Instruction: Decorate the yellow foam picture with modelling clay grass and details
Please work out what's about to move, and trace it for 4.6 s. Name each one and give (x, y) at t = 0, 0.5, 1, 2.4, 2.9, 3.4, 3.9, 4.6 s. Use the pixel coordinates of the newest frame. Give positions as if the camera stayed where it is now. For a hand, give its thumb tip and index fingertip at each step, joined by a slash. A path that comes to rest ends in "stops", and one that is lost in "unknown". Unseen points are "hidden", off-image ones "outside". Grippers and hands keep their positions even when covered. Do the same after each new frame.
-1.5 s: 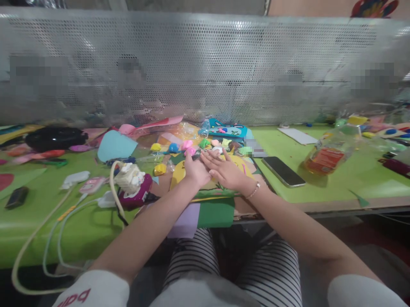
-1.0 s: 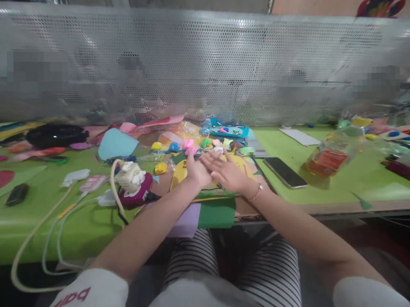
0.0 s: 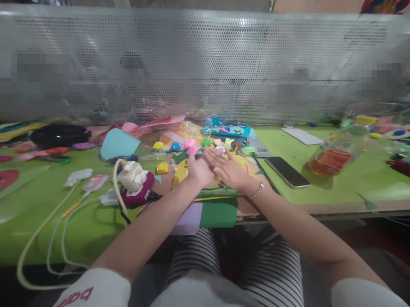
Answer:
right hand: (211, 174)/(200, 157) (210, 179)/(200, 159) (211, 181)/(200, 160) (216, 165)/(209, 151) (210, 174)/(199, 158) (210, 175)/(200, 158) (211, 174)/(202, 156) (225, 154)/(214, 145)

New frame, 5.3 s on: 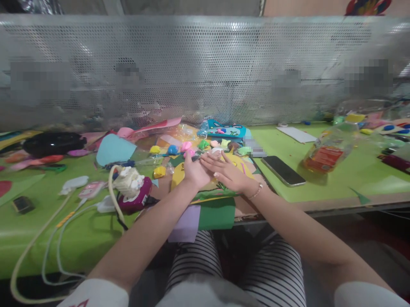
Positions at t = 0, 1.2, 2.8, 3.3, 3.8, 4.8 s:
thin dark clay strand: hidden (214, 162) (229, 152) stops
left hand: (189, 149)/(216, 147) (205, 152)/(224, 157) unknown
right hand: (213, 171)/(201, 158) (214, 164)/(211, 163) (226, 147)/(228, 149) stops

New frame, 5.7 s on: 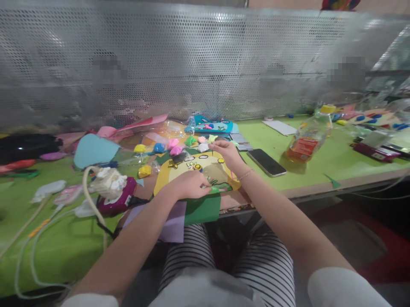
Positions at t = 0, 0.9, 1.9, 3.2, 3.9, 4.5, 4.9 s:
thin dark clay strand: (211, 151) (208, 176) (205, 175) stops
left hand: (208, 189)/(205, 195) (209, 197)/(206, 190) stops
right hand: (208, 147)/(210, 147) (208, 175)/(209, 174) (204, 172)/(204, 173) stops

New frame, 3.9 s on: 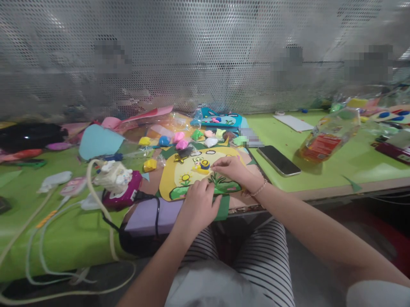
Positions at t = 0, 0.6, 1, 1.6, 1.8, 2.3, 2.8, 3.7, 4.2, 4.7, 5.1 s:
left hand: (218, 196)/(214, 188) (217, 196)/(214, 188) (217, 196)/(214, 188) (218, 196)/(214, 189) (218, 196)/(214, 186) (218, 196)/(216, 179) (218, 195)/(216, 180) stops
right hand: (212, 170)/(212, 170) (211, 171)/(212, 171) (211, 170)/(211, 171) (211, 170)/(211, 171) (211, 170)/(211, 171) (211, 170)/(211, 171) (210, 170)/(210, 171) (210, 170)/(210, 171) (210, 170)/(210, 172) (217, 177)/(213, 173) (219, 176)/(212, 178)

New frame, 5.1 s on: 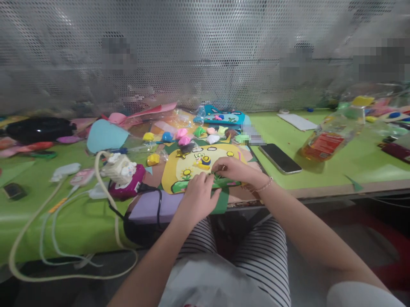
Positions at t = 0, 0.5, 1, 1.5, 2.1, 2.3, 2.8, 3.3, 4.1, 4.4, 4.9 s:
left hand: (217, 189)/(214, 178) (218, 189)/(214, 180) (218, 189)/(215, 180) (218, 189)/(216, 178) (219, 189)/(216, 176) (219, 189)/(216, 175) (217, 188)/(212, 172) (217, 188)/(213, 175) (218, 189)/(213, 180) (217, 189)/(214, 178) (216, 191)/(205, 175)
right hand: (219, 172)/(212, 173) (219, 173)/(213, 175) (217, 172)/(210, 170) (221, 165)/(212, 162) (220, 164)/(214, 163) (219, 164)/(215, 163) (216, 169)/(211, 171) (217, 168)/(211, 168) (218, 170)/(211, 170) (216, 167)/(211, 166) (215, 167)/(212, 167)

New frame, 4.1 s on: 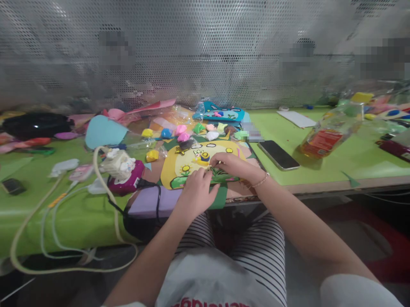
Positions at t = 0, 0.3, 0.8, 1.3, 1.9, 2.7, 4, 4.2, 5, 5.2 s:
yellow foam picture: (204, 165) (204, 165) (205, 165) (205, 175) stops
thin dark clay strand: (211, 167) (211, 166) (212, 165) (208, 173) (207, 175) (207, 175) (207, 170) (207, 171) (206, 177) (206, 177)
left hand: (216, 185)/(212, 176) (216, 185)/(212, 174) (215, 187)/(204, 171) (200, 200)/(198, 179) (209, 195)/(206, 180) (209, 195)/(207, 181) (206, 171)/(205, 173) (207, 172)/(205, 173) (209, 192)/(208, 184) (209, 192)/(208, 184)
right hand: (217, 166)/(210, 167) (215, 163)/(210, 163) (213, 164)/(211, 164) (211, 173)/(209, 173) (213, 176)/(207, 177) (212, 178)/(208, 179) (208, 169)/(206, 166) (208, 170)/(206, 166) (211, 177)/(208, 177) (210, 175)/(207, 177)

